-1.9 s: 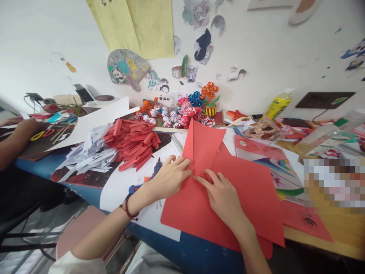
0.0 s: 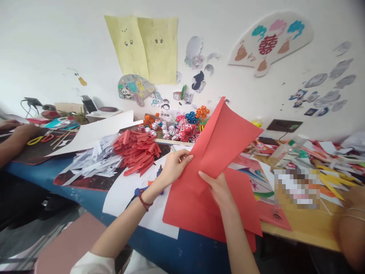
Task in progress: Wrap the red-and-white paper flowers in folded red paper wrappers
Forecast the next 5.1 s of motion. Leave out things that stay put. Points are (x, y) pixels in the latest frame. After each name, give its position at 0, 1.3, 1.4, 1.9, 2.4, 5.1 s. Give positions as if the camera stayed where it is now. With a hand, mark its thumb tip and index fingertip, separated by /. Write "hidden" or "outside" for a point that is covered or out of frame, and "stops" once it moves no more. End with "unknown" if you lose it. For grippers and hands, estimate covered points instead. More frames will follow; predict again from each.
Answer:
folded red paper wrapper: (220, 143) (209, 131) (210, 132) (210, 131) (215, 162) (197, 175)
blue hot glue gun: (151, 185) (151, 185) (151, 185) (151, 185) (156, 184) (97, 223)
left hand: (192, 157)/(192, 160) (193, 158)/(192, 160) (193, 160)/(192, 159) (180, 151)/(179, 159) (148, 194)/(146, 183) (141, 188)/(141, 185)
right hand: (202, 171)/(203, 161) (196, 152)/(198, 147) (196, 152)/(198, 147) (196, 153)/(198, 148) (205, 174)/(207, 175) (215, 187)/(215, 183)

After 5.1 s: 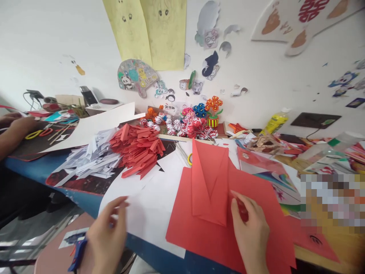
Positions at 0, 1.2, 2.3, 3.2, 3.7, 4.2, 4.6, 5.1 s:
folded red paper wrapper: (210, 181) (216, 113) (213, 116) (217, 117) (215, 114) (219, 112) (225, 123) (216, 135)
left hand: (140, 197)/(141, 191) (200, 124)/(198, 128) (196, 130)/(196, 131) (198, 130)/(198, 133) (200, 133)/(203, 133) (210, 148)/(209, 143) (214, 145)/(213, 143) (211, 142)/(209, 144)
right hand: (235, 200)/(234, 193) (205, 150)/(204, 149) (199, 154)/(201, 152) (203, 155)/(205, 160) (210, 150)/(209, 151) (216, 147)/(215, 150) (220, 143)/(221, 149) (217, 144)/(217, 150)

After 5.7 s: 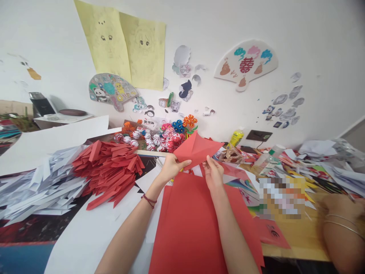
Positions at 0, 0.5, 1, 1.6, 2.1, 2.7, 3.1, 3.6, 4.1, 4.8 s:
folded red paper wrapper: (197, 150) (207, 145) (202, 154) (227, 149) (236, 156) (238, 159) (232, 154) (225, 150) (225, 148) (209, 141)
left hand: (193, 162)/(191, 160) (188, 154)/(187, 155) (186, 160)/(183, 159) (190, 157)/(188, 162) (190, 160)/(187, 166) (191, 161)/(186, 167) (188, 160)/(181, 167) (186, 156)/(186, 162) (192, 159)/(189, 163) (181, 151)/(178, 157)
right hand: (207, 157)/(208, 160) (207, 157)/(207, 157) (198, 162)/(199, 167) (192, 162)/(193, 166) (191, 164)/(190, 169) (189, 165)/(189, 172) (193, 163)/(193, 170) (200, 160)/(201, 165) (196, 161)/(195, 166) (205, 158)/(206, 163)

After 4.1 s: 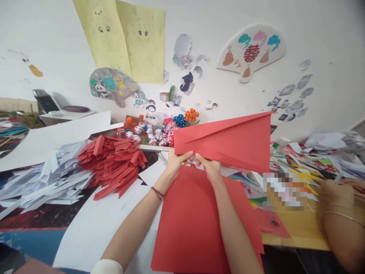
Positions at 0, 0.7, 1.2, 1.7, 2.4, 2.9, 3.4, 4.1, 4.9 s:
folded red paper wrapper: (227, 141) (210, 134) (202, 137) (197, 136) (193, 134) (180, 127) (219, 136) (191, 132) (181, 131)
left hand: (194, 152)/(190, 156) (182, 144)/(180, 150) (193, 150)/(191, 160) (189, 149)/(189, 159) (186, 146)/(186, 157) (177, 142)/(179, 152) (190, 153)/(189, 148) (181, 145)/(182, 144) (168, 138)/(170, 138)
right hand: (197, 154)/(197, 159) (207, 151)/(207, 155) (199, 153)/(200, 157) (208, 151)/(208, 156) (224, 148)/(222, 152) (230, 148)/(224, 149) (214, 148)/(208, 154) (199, 143)/(197, 138) (182, 156)/(181, 150)

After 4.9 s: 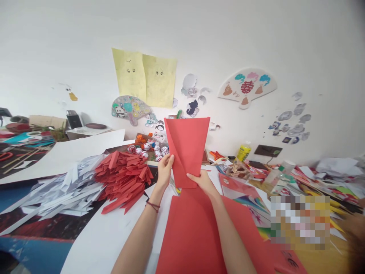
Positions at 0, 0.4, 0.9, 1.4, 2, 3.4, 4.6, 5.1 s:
folded red paper wrapper: (187, 150) (191, 149) (189, 150) (150, 130) (156, 138) (167, 148) (164, 149) (168, 145)
bunch of red-and-white paper flowers: (176, 145) (176, 145) (176, 145) (176, 145) (179, 151) (173, 139) (181, 144) (186, 145)
left hand: (176, 156)/(177, 156) (183, 162)/(184, 158) (188, 166)/(187, 162) (161, 154)/(159, 151) (162, 154)/(161, 150) (176, 158)/(177, 157) (182, 164)/(177, 153) (175, 154)/(174, 152)
right hand: (188, 174)/(187, 168) (190, 172)/(189, 166) (196, 165)/(194, 158) (200, 168)/(200, 162) (192, 154)/(193, 158) (179, 152)/(178, 153) (184, 155)/(182, 154) (186, 156)/(186, 154)

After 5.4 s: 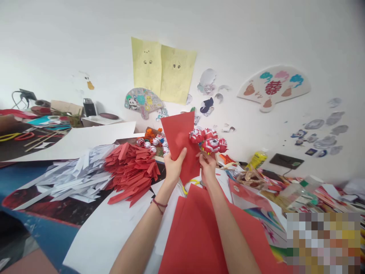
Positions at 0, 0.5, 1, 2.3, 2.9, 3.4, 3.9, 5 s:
folded red paper wrapper: (181, 145) (182, 144) (186, 149) (194, 156) (185, 152) (190, 161) (194, 153) (198, 137)
bunch of red-and-white paper flowers: (208, 142) (209, 143) (207, 144) (235, 142) (221, 156) (216, 172) stops
left hand: (184, 149)/(183, 149) (179, 148)/(180, 148) (181, 153)/(181, 140) (190, 156)/(191, 144) (179, 150)/(177, 145) (187, 156)/(184, 151) (193, 161)/(192, 153) (195, 163)/(195, 159)
right hand: (199, 154)/(196, 157) (198, 154)/(195, 157) (196, 155)/(192, 157) (216, 142)/(208, 145) (217, 166)/(215, 171) (209, 184)/(213, 192) (203, 163)/(199, 161) (193, 161)/(196, 152)

